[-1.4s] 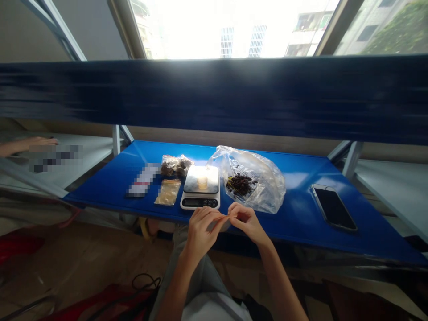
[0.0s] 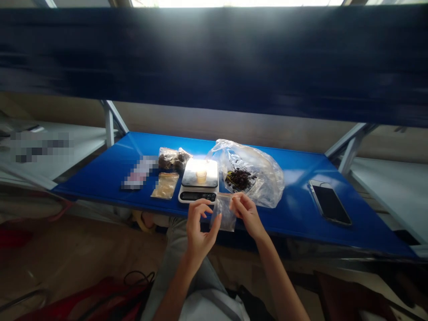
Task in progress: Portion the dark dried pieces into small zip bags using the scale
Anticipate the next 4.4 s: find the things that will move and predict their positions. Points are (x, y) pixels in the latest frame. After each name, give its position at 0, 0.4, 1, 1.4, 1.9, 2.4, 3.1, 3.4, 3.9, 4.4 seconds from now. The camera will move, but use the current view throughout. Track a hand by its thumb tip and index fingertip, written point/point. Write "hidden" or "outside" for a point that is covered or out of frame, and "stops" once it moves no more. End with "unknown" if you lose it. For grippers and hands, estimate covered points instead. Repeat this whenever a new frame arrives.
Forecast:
small clear zip bag: (225, 212) (221, 218) (228, 225) (224, 229) (214, 226) (157, 188) (165, 183) stops
left hand: (215, 213)/(212, 215) (214, 205)/(208, 198) (226, 210)/(229, 212) (224, 207)/(225, 211) (218, 207)/(217, 214) (160, 178)/(160, 177) (170, 178)/(165, 173) (169, 179)/(162, 173) (167, 175)/(159, 168) (168, 167)/(164, 156)
right hand: (234, 197)/(233, 202) (229, 205)/(231, 207) (231, 207)/(232, 211) (226, 206)/(228, 210) (225, 205)/(231, 215) (224, 205)/(226, 210) stops

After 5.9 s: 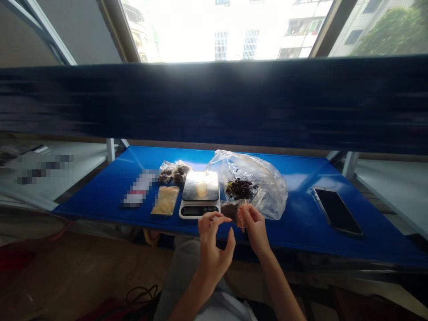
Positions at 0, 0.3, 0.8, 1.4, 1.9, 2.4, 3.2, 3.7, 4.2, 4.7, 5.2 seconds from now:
small clear zip bag: (232, 211) (235, 208) (231, 223) (227, 225) (230, 226) (229, 226) (229, 220) (235, 222) (245, 213) (249, 161) (246, 170)
left hand: (227, 228)/(231, 222) (238, 218)/(238, 223) (234, 216)/(228, 227) (229, 219)/(227, 230) (233, 219)/(227, 230) (232, 218)/(231, 228) (234, 222)/(235, 234) (238, 229)/(235, 242) (236, 212)/(237, 225) (237, 179)/(235, 170) (239, 163)/(242, 165)
right hand: (241, 206)/(240, 215) (240, 207)/(239, 210) (232, 223)/(234, 228) (227, 228)/(230, 232) (232, 227)/(232, 232) (232, 224)/(236, 233) (236, 223)/(234, 225) (247, 213)/(244, 214) (262, 204)/(247, 196) (251, 157)/(251, 151) (254, 159)/(249, 160)

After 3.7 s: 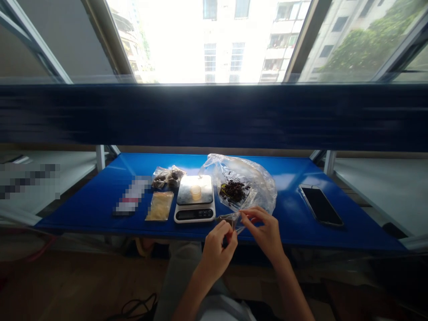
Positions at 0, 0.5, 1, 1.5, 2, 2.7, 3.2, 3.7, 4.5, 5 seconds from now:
small clear zip bag: (229, 223) (239, 214) (241, 164) (238, 172) (236, 172) (238, 171) (238, 173) (233, 171) (240, 166) (237, 165)
left hand: (233, 230)/(231, 243) (230, 213)/(232, 225) (230, 181)/(228, 173) (231, 166)/(234, 167) (227, 167)/(231, 168) (231, 167)/(234, 167) (230, 168)/(231, 166) (226, 167)/(227, 167) (236, 169)/(235, 169) (231, 168)/(232, 168)
right hand: (241, 214)/(238, 215) (254, 204)/(240, 197) (242, 159)/(242, 154) (245, 162)/(241, 163) (241, 166)/(240, 170) (246, 163)/(245, 166) (245, 164)/(245, 166) (239, 167)/(238, 163) (244, 163)/(244, 164) (237, 168)/(238, 168)

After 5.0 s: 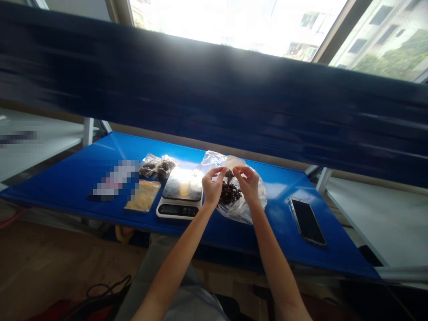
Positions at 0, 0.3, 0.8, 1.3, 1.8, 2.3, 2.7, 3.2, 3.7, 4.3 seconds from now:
small clear zip bag: (232, 167) (234, 167) (226, 165) (230, 161) (234, 161) (236, 164) (234, 177) (209, 208) (217, 228) (210, 229)
left hand: (226, 169)/(226, 169) (227, 169)/(227, 167) (218, 165)/(219, 166) (220, 167)/(221, 165) (223, 168)/(225, 166) (226, 172)/(226, 160) (226, 187)/(231, 185) (205, 202)/(207, 213) (213, 213)/(215, 219) (206, 213)/(208, 223)
right hand: (232, 169)/(233, 169) (235, 168)/(235, 169) (231, 170)/(230, 168) (234, 168)/(233, 168) (240, 166)/(239, 167) (244, 165)/(242, 165) (248, 166)/(238, 167) (230, 189)/(216, 190) (225, 209)/(223, 211) (222, 214)/(222, 219)

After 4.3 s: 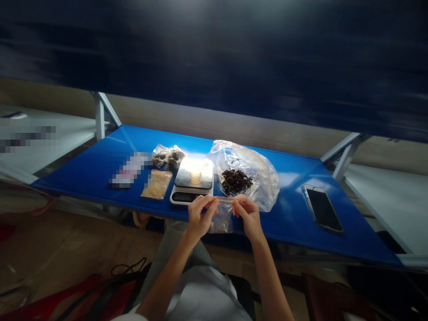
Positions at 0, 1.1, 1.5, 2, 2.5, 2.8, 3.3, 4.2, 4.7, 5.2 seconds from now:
left hand: (218, 200)/(219, 209) (223, 203)/(222, 209) (218, 204)/(216, 208) (223, 208)/(223, 210) (221, 205)/(222, 210) (224, 206)/(224, 210) (227, 206)/(226, 208) (221, 203)/(221, 211) (217, 201)/(222, 203) (216, 204)/(218, 206)
right hand: (233, 201)/(232, 206) (227, 208)/(227, 210) (231, 202)/(232, 210) (232, 204)/(232, 210) (231, 204)/(232, 210) (234, 207)/(231, 210) (229, 204)/(227, 209) (223, 203)/(223, 208) (224, 203)/(224, 206) (228, 201)/(226, 209)

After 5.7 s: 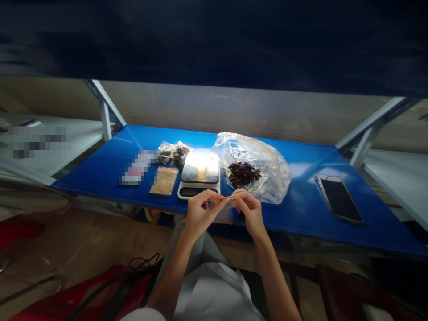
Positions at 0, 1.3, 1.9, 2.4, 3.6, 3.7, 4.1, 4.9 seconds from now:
small clear zip bag: (224, 211) (223, 211) (226, 214) (224, 217) (163, 180) (164, 180) (166, 180) (167, 178)
left hand: (228, 199)/(225, 201) (228, 199)/(231, 199) (229, 199)/(231, 200) (228, 200)/(225, 203) (156, 178)/(149, 169) (158, 177)/(153, 170) (160, 177)/(159, 171) (173, 178)/(174, 169)
right hand: (235, 198)/(233, 204) (235, 195)/(236, 206) (232, 199)/(233, 204) (232, 200)/(237, 209) (233, 194)/(227, 192) (233, 194)/(227, 191) (232, 194)/(226, 194) (231, 194)/(226, 195)

